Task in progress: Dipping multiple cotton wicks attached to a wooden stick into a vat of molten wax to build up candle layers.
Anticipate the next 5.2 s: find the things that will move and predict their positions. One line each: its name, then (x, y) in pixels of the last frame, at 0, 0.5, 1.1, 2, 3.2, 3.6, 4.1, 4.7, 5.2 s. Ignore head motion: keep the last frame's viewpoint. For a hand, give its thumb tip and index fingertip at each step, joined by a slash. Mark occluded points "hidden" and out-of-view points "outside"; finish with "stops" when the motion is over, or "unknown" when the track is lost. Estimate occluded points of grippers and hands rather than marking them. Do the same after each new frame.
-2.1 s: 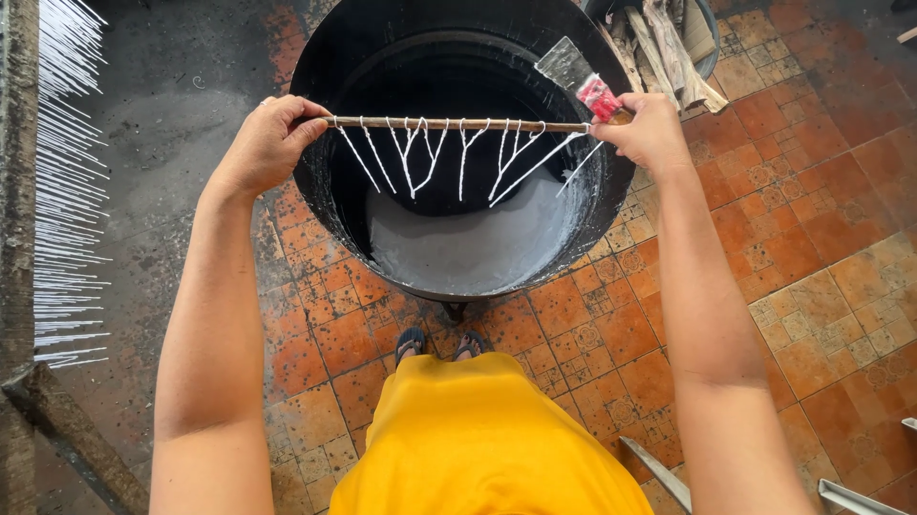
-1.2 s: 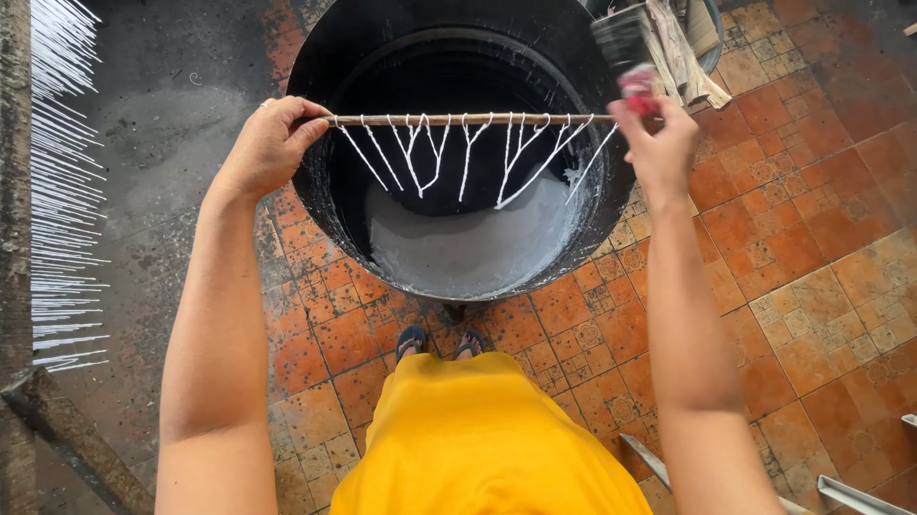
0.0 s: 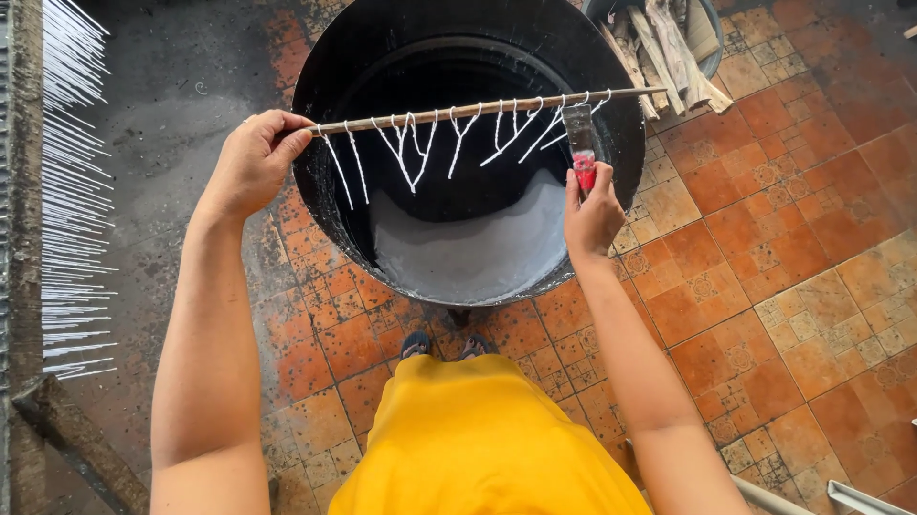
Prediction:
wooden stick with white wicks: (476, 109) (479, 91) (479, 82) (476, 98) (466, 84) (468, 89) (479, 95) (486, 90) (484, 102)
red-handled metal scraper: (582, 152) (540, 204) (529, 142) (549, 141) (509, 183) (570, 156) (585, 86) (591, 122) (598, 93)
left hand: (310, 133)/(313, 126) (299, 120)/(305, 114) (307, 121)/(309, 113) (309, 133)/(312, 126) (292, 132)/(296, 125) (297, 133)/(300, 128) (304, 139)/(314, 140) (307, 132)/(318, 137) (316, 139)/(326, 140)
right hand: (570, 172)/(592, 169) (538, 223)/(553, 220) (523, 172)/(543, 165) (540, 174)/(560, 171) (507, 208)/(523, 198) (531, 179)/(542, 199) (538, 97)/(546, 96) (548, 131)/(557, 130) (559, 117)/(562, 83)

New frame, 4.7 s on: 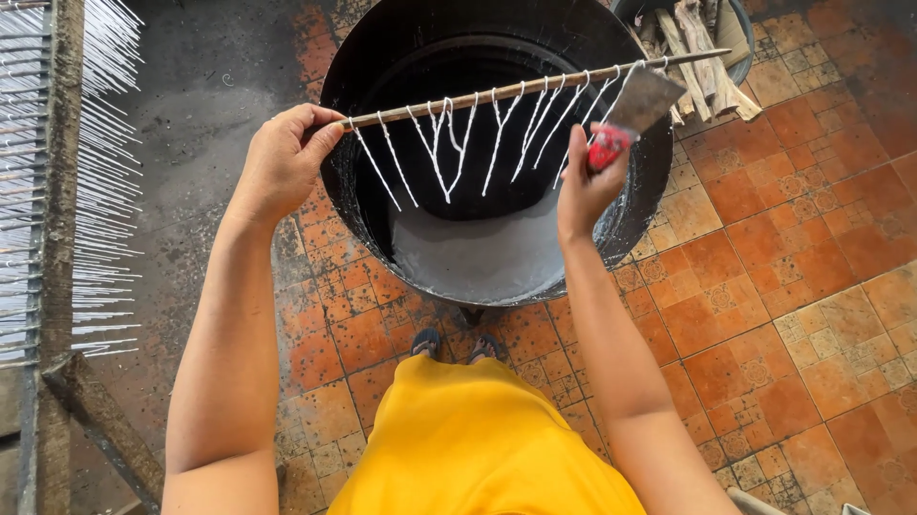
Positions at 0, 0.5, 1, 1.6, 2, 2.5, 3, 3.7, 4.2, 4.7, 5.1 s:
wooden stick with white wicks: (519, 89) (517, 100) (527, 97) (534, 87) (537, 77) (540, 77) (540, 66) (548, 64) (546, 59) (548, 61) (552, 62)
red-handled metal scraper: (623, 124) (633, 95) (608, 128) (514, 174) (515, 230) (555, 155) (520, 220) (486, 208) (493, 155) (489, 155) (470, 178)
left hand: (340, 125)/(349, 131) (348, 133)/(357, 134) (355, 130)/(364, 131) (356, 126)/(366, 128) (354, 119)/(364, 121) (354, 120)/(365, 123) (358, 118)/(369, 122) (369, 116)/(381, 117) stops
right hand: (579, 133)/(587, 132) (591, 118)/(595, 84) (578, 145)/(569, 128) (511, 191)/(528, 202) (514, 238)/(533, 246) (549, 172)/(564, 187) (522, 228)/(539, 243) (486, 220)/(504, 228) (490, 177)/(507, 190) (484, 178)/(497, 178) (468, 196)/(490, 205)

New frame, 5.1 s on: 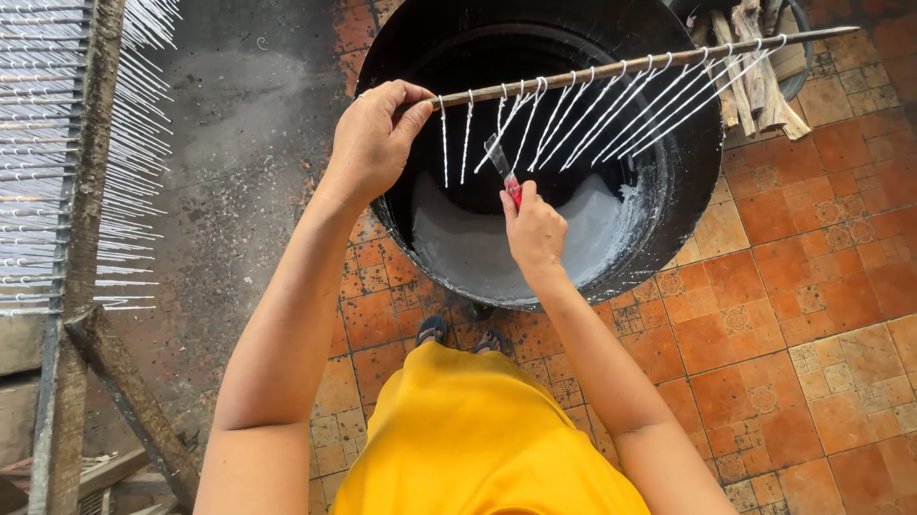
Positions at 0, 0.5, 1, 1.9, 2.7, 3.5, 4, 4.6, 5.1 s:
wooden stick with white wicks: (622, 67) (620, 72) (632, 81) (651, 80) (641, 89) (636, 102) (639, 110) stops
red-handled metal scraper: (507, 175) (527, 206) (509, 183) (563, 185) (575, 173) (580, 169) (585, 176) (594, 196) (587, 204)
left hand: (426, 103)/(435, 105) (428, 113)/(436, 113) (436, 119)/(444, 120) (446, 117)/(453, 118) (441, 128)/(449, 129) (440, 138)/(447, 138) (441, 146)/(449, 146) stops
right hand: (503, 193)/(524, 205) (529, 224)/(545, 239) (507, 203)/(529, 216) (559, 200)/(574, 215) (561, 195)/(570, 197) (565, 188)/(572, 183) (568, 197)/(581, 195) (578, 212)/(592, 206) (574, 225)/(584, 209)

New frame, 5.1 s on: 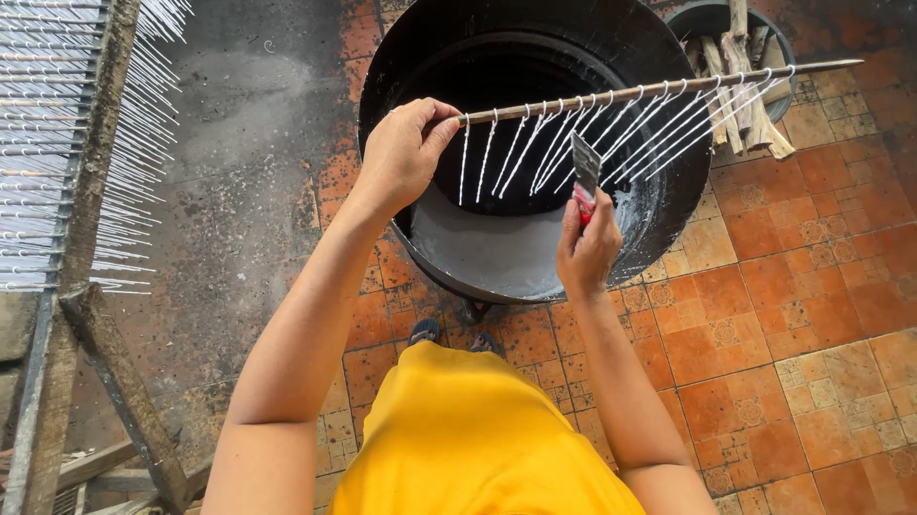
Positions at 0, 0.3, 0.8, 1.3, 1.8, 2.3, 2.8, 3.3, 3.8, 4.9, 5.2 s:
wooden stick with white wicks: (640, 92) (647, 93) (657, 80) (661, 73) (646, 78) (585, 74) (351, 141) outside outside outside outside
red-handled metal scraper: (586, 185) (560, 165) (521, 211) (626, 117) (611, 113) (542, 124) (393, 261) (270, 347) outside outside outside
left hand: (455, 121)/(460, 122) (460, 123)/(463, 123) (464, 109)/(470, 112) (470, 108)/(474, 113) (462, 125)/(467, 124) (378, 154)/(390, 153) (76, 282)/(101, 273) outside outside outside outside
right hand: (573, 203)/(583, 190) (552, 186)/(563, 174) (525, 227)/(537, 232) (587, 169)/(578, 102) (572, 165)/(561, 98) (513, 183)/(493, 107) (384, 281)/(383, 279) (270, 362)/(291, 361) outside outside outside

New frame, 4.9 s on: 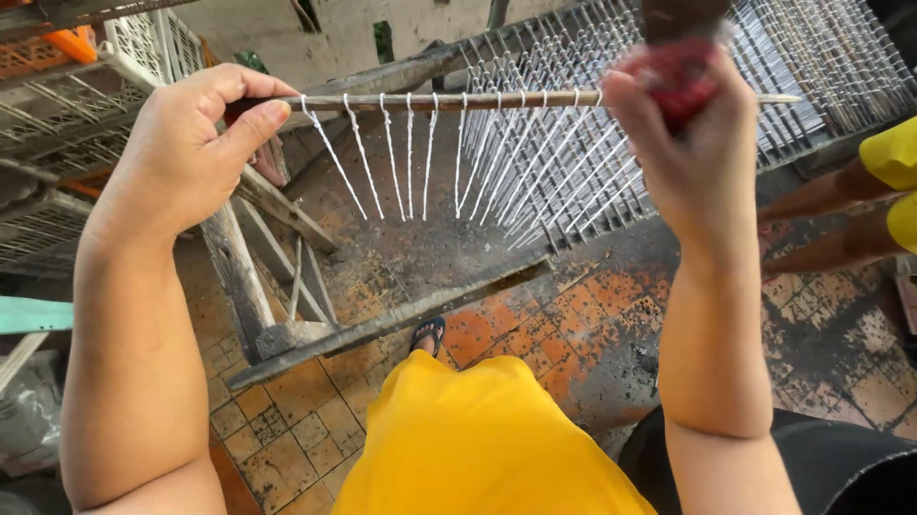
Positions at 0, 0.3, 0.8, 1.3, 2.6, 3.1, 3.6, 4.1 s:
wooden stick with white wicks: (537, 99) (506, 66) (482, 56) (430, 145) (495, 155) (491, 149) stops
red-handled metal scraper: (681, 54) (472, 181) (440, 258) (579, 211) (569, 255) (503, 205) (435, 151) (445, 181)
left hand: (281, 108)/(293, 105) (240, 45)/(250, 43) (211, 2)/(226, 6) (279, 44)/(288, 58) (442, 40)/(455, 38) (462, 205)/(486, 201) (431, 162)/(430, 152) (439, 190)/(436, 187)
right hand: (608, 86)/(623, 87) (463, 196)/(478, 198) (442, 276)/(453, 274) (549, 192)/(560, 191) (546, 240)/(546, 245) (498, 204)/(479, 208) (485, 182)/(506, 159) (513, 219)/(536, 199)

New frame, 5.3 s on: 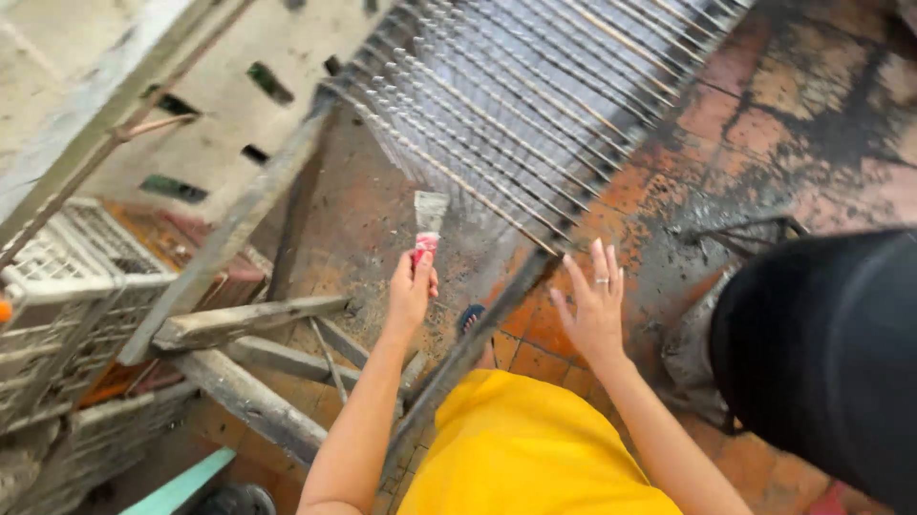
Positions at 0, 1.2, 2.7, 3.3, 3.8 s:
red-handled metal scraper: (427, 236) outside outside outside outside
left hand: (424, 255)/(430, 258) outside outside outside outside
right hand: (552, 292)/(564, 259) outside outside outside outside

